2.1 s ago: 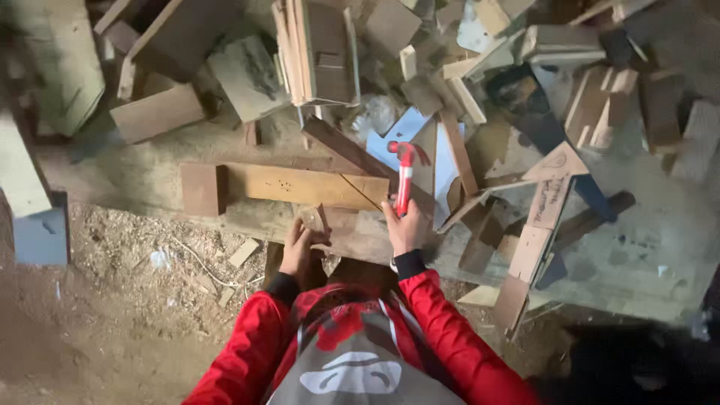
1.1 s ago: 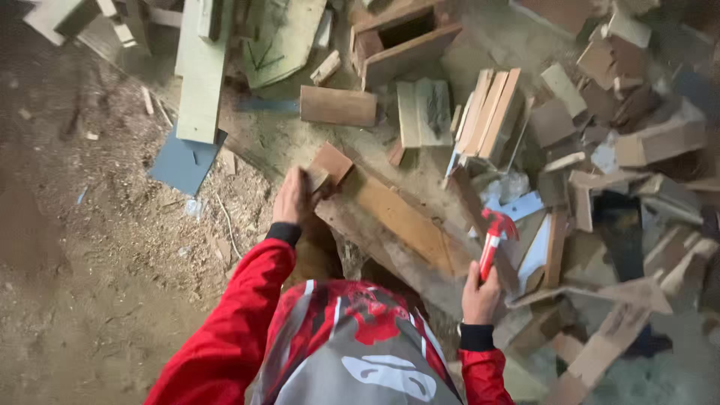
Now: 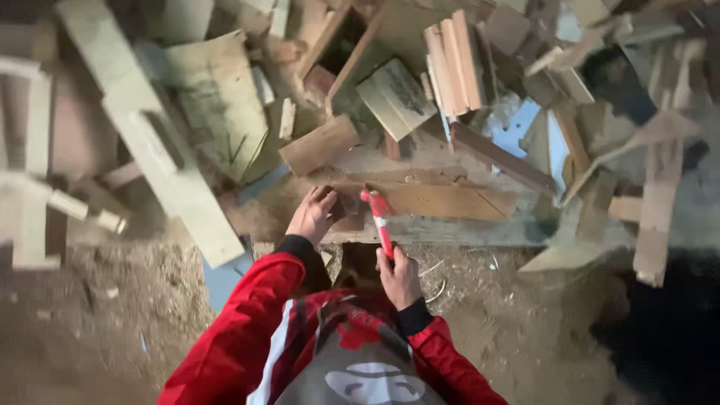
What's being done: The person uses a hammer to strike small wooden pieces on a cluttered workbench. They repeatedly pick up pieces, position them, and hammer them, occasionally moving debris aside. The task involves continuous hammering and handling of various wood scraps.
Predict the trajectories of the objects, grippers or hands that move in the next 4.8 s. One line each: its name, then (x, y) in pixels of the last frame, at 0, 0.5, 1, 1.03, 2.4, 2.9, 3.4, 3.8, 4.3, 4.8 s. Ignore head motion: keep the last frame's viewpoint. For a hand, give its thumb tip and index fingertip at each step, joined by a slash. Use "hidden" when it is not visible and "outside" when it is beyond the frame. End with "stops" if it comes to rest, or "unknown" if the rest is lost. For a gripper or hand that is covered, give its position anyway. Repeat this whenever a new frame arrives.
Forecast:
red claw hammer: (380, 223) (370, 232) (364, 235) (367, 231) (369, 238) (404, 251) (364, 238) (366, 232) (355, 239) (348, 236)
left hand: (337, 215)/(338, 197) (344, 216)/(343, 194) (340, 217)/(343, 191) (340, 217)/(343, 192) (332, 217)/(328, 196) (333, 219)/(331, 198) (329, 219)/(331, 195) (333, 218)/(330, 199) (326, 221)/(324, 201) (325, 225)/(324, 206)
right hand: (378, 248)/(385, 254) (363, 265)/(368, 264) (366, 264)/(371, 261) (367, 263)/(371, 263) (365, 263)/(371, 266) (369, 272)/(369, 266) (360, 267)/(365, 273) (360, 257)/(363, 266) (354, 256)/(357, 261) (347, 262)/(354, 267)

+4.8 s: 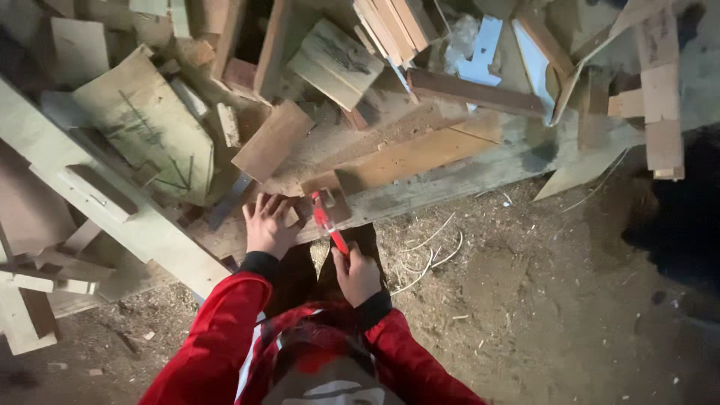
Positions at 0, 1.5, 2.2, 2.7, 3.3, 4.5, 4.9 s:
red claw hammer: (328, 223) (337, 220) (361, 211) (310, 238) (354, 230) (350, 231) (328, 260)
small pale wooden block: (321, 201) (314, 205) (314, 205) (314, 205) (314, 205) (319, 202) (302, 188)
left hand: (302, 219)/(295, 200) (309, 213)/(293, 191) (297, 230)/(268, 202) (244, 272)/(235, 267) (296, 242)/(268, 211) (309, 220)/(299, 201) (289, 204)/(276, 183)
right hand: (335, 249)/(345, 251) (349, 253)/(352, 249) (367, 253)/(366, 246) (324, 260)/(336, 258) (358, 257)/(366, 249) (359, 255)/(367, 248) (344, 278)/(352, 275)

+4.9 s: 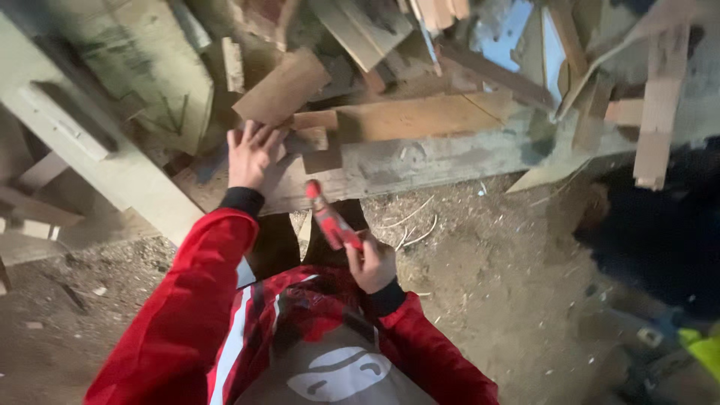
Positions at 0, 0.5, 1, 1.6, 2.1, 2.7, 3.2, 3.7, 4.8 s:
red claw hammer: (331, 220) (372, 213) (337, 164) (430, 185) (466, 167) (418, 149) (308, 172) (303, 169) (299, 164)
small pale wooden block: (307, 141) (306, 141) (303, 143) (306, 156) (289, 161) (294, 138) (258, 153) (251, 159) (251, 159)
long orange-brown plank with end block: (405, 120) (405, 120) (405, 120) (405, 120) (390, 146) (384, 150) (372, 144) stops
left hand: (291, 156)/(280, 131) (298, 155)/(288, 132) (297, 156)/(288, 131) (307, 168)/(301, 142) (288, 157)/(275, 151) (281, 155)/(285, 130) (248, 168)/(231, 126) (143, 242)/(138, 238) (227, 171)/(227, 142)
right hand: (346, 241)/(355, 238) (358, 203)/(360, 201) (344, 183)/(352, 185) (420, 219)/(411, 229) (459, 195)/(448, 211) (416, 190)/(419, 185) (322, 202)/(332, 199) (311, 199)/(319, 193) (297, 209)/(306, 211)

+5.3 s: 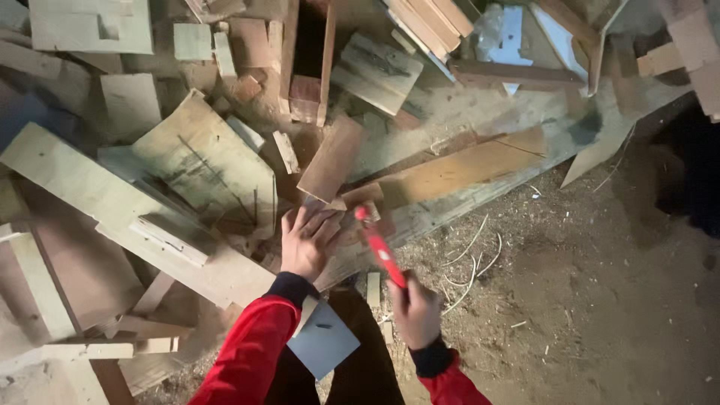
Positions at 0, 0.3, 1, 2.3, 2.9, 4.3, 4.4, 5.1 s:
red claw hammer: (379, 246) (397, 233) (485, 299) (448, 266) (382, 244) (453, 324) (401, 264) (463, 247)
left hand: (339, 231)/(337, 212) (342, 232)/(335, 205) (343, 220)/(336, 195) (291, 232)/(279, 209) (280, 231)/(279, 211) (283, 227)/(273, 217) (279, 225)/(270, 215) (279, 233)/(273, 209)
right hand: (395, 281)/(401, 276) (403, 279)/(407, 280) (431, 279)/(424, 271) (411, 257)/(406, 257) (394, 271)/(402, 263) (413, 275)/(411, 288) (396, 265)/(395, 257) (433, 266)/(437, 269)

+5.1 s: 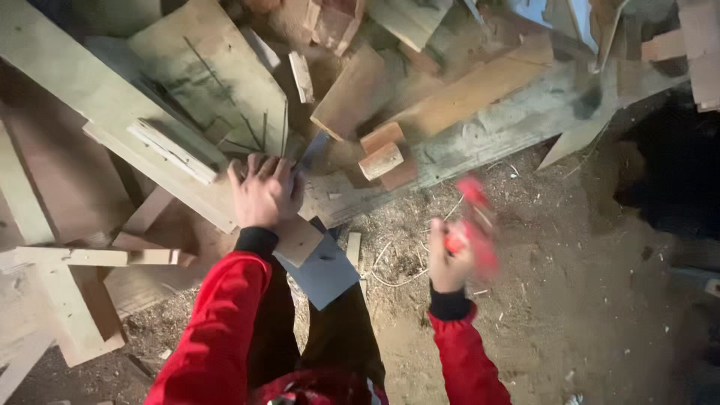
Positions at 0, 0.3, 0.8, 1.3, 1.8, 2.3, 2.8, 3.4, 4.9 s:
red claw hammer: (472, 228) (392, 205) (445, 217) (446, 223) (473, 211) (400, 201) (393, 201) (433, 262) (519, 315)
left hand: (292, 194)/(288, 170) (297, 189)/(293, 171) (306, 197)/(299, 176) (311, 200)/(301, 182) (308, 193)/(298, 176) (309, 197)/(299, 183) (310, 195)/(301, 180) (308, 195)/(301, 186) (307, 196)/(297, 189)
right hand: (441, 243)/(443, 247) (395, 231)/(403, 244) (429, 240)/(435, 237) (426, 244)/(425, 251) (432, 223)/(434, 234) (394, 227)/(397, 240) (385, 229)/(390, 243) (402, 229)/(401, 235) (457, 279)/(434, 257)

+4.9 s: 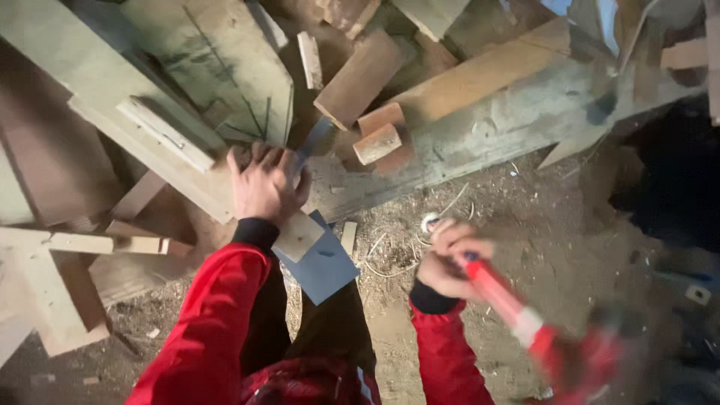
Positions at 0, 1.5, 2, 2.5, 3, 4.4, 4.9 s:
red claw hammer: (526, 326) (386, 174) (396, 177) (416, 205) (473, 179) (456, 84) (480, 21)
small pale wooden block: (377, 144) (377, 144) (377, 144) (377, 144) (388, 151) (272, 116) (283, 113)
long orange-brown plank with end block: (467, 82) (467, 82) (467, 82) (467, 82) (496, 88) (376, 116) (390, 83)
left hand: (304, 179)/(293, 171) (302, 173)/(292, 161) (305, 173)/(291, 164) (366, 168)/(340, 126) (396, 170)/(382, 138) (276, 138)/(274, 91) (281, 138)/(272, 98)
right hand: (463, 282)/(439, 255) (387, 207)/(377, 229) (396, 203)/(387, 214) (414, 238)/(406, 257) (479, 210)/(470, 230) (447, 114)/(454, 128) (473, 61)/(482, 74)

